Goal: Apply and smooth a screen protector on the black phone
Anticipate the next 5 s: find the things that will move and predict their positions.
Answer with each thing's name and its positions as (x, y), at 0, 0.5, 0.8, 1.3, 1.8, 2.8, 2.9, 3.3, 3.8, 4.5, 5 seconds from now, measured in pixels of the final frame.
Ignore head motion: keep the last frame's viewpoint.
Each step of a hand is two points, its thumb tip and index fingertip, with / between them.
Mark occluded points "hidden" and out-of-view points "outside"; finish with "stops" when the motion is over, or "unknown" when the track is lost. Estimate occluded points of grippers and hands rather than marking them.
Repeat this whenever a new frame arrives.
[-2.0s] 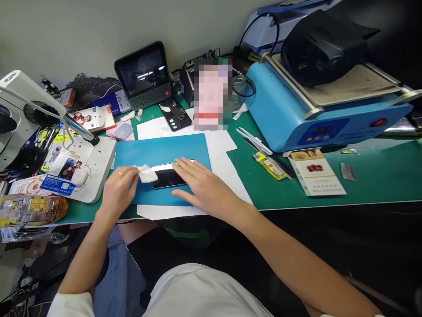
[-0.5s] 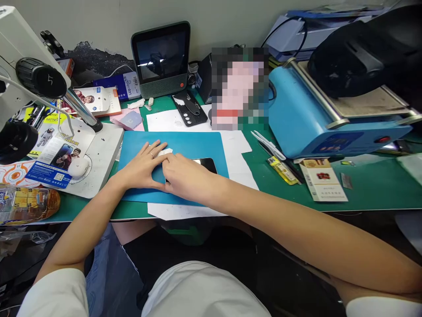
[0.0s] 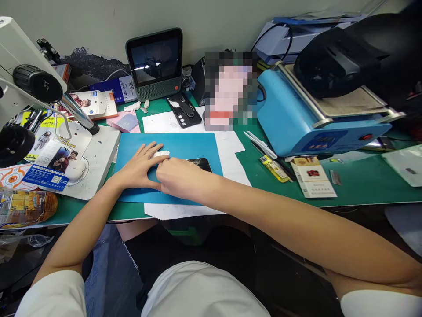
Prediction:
white cleaning wipe: (162, 154) (162, 154) (162, 155) (160, 154) (161, 154) (165, 156) (165, 156) (164, 155) (160, 157) (161, 153) (151, 148)
clear glass screen protector: (189, 167) (189, 168) (189, 168) (189, 168) (189, 167) hidden hidden hidden (181, 170) (187, 149) (188, 147)
left hand: (166, 189)/(171, 156) (166, 190)/(172, 157) (167, 192)/(172, 157) (166, 189)/(173, 158) (166, 189)/(173, 156) (168, 189)/(173, 158) (168, 189)/(173, 158) (168, 187)/(173, 157) (172, 188)/(175, 160) (162, 156)/(168, 152) (151, 147)/(155, 137)
right hand: (163, 178)/(162, 179) (167, 178)/(166, 181) (171, 173)/(175, 179) (165, 178)/(165, 169) (164, 177)/(162, 166) (163, 180)/(161, 165) (165, 179)/(162, 166) (166, 179)/(161, 166) (168, 176)/(167, 166) (213, 143)/(203, 150) (222, 133)/(211, 134)

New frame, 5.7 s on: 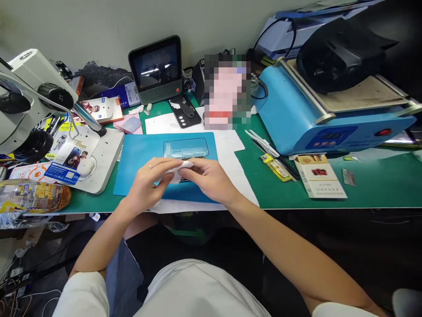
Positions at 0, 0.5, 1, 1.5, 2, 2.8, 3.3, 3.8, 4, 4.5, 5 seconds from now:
white cleaning wipe: (179, 171) (190, 190) (194, 211) (178, 193) (175, 172) (199, 173) (164, 170) (196, 165) (202, 166) (165, 167) (199, 163)
left hand: (174, 174)/(189, 165) (186, 195)/(192, 180) (195, 220)/(188, 209) (166, 182)/(168, 183) (182, 188)/(181, 170) (219, 199)/(207, 171) (177, 188)/(168, 165) (221, 193)/(203, 164) (233, 195)/(212, 161) (184, 184)/(168, 161) (230, 190)/(208, 160)
right hand: (176, 170)/(172, 170) (197, 185)/(179, 177) (197, 206)/(178, 202) (190, 187)/(178, 177) (197, 181)/(190, 171) (227, 181)/(219, 173) (216, 186)/(210, 171) (252, 199)/(224, 156) (250, 195)/(227, 154) (212, 197)/(215, 161) (223, 197)/(224, 156)

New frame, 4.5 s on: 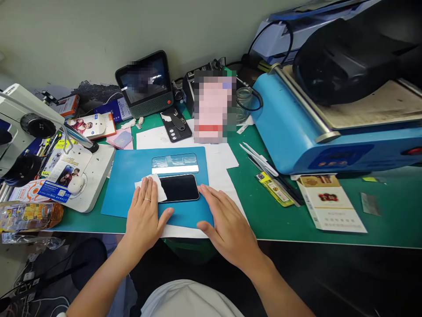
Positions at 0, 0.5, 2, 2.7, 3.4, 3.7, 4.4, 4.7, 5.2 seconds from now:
white cleaning wipe: (152, 188) (186, 183) (186, 189) (153, 189) (174, 191) (183, 196) (178, 190) (180, 204) (186, 196)
left hand: (170, 207)/(156, 181) (218, 216)/(197, 180) (214, 222)/(194, 183) (177, 217)/(158, 183) (206, 232)/(187, 187) (210, 243)/(198, 197) (205, 231)/(191, 186) (200, 245)/(191, 200) (213, 238)/(193, 190)
right hand: (194, 226)/(199, 186) (204, 230)/(207, 182) (215, 224)/(198, 191) (207, 215)/(196, 190) (214, 222)/(199, 200) (211, 226)/(200, 199) (208, 224)/(206, 193) (213, 222)/(212, 189) (210, 226)/(210, 192)

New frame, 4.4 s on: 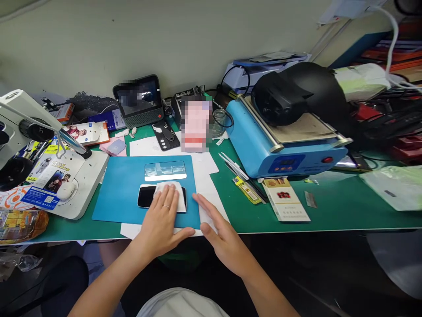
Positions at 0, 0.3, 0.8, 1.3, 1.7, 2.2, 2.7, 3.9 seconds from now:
white cleaning wipe: (171, 195) (172, 208) (177, 200) (145, 196) (177, 204) (176, 201) (143, 195) (135, 203)
left hand: (195, 232)/(182, 190) (191, 246)/(182, 203) (202, 237)/(184, 195) (168, 219)/(153, 191) (202, 240)/(188, 201) (201, 234)/(185, 197) (159, 215)/(150, 188) (135, 207)/(139, 203)
right hand: (197, 223)/(194, 197) (202, 221)/(199, 193) (200, 224)/(198, 195) (198, 230)/(194, 201) (196, 230)/(193, 203) (195, 227)/(193, 200) (198, 227)/(195, 199) (180, 211)/(176, 186)

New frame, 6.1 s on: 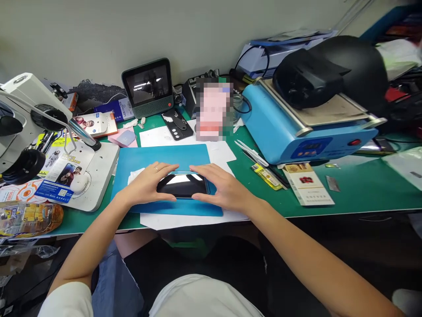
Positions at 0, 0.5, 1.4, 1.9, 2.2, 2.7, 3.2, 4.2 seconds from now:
left hand: (178, 202)/(182, 166) (165, 200)/(169, 170) (164, 198)/(168, 177) (164, 200)/(168, 169) (165, 201)/(168, 171) (165, 200)/(168, 176) (165, 200)/(169, 178) (165, 200)/(164, 184)
right hand: (193, 195)/(187, 167) (193, 195)/(186, 172) (194, 201)/(185, 174) (195, 201)/(187, 176) (195, 200)/(187, 175) (195, 199)/(188, 176) (195, 198)/(187, 175) (195, 199)/(187, 180)

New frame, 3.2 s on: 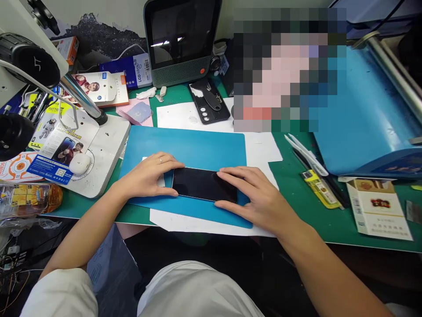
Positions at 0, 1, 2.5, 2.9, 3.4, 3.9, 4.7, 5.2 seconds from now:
left hand: (182, 197)/(188, 169) (181, 196)/(181, 176) (180, 190)/(181, 169) stops
right hand: (217, 198)/(215, 171) (217, 199)/(213, 176) (215, 199)/(219, 162) (218, 201)/(228, 155) (219, 198)/(230, 152) (235, 208)/(250, 162) (210, 212)/(206, 182) (194, 213)/(194, 184)

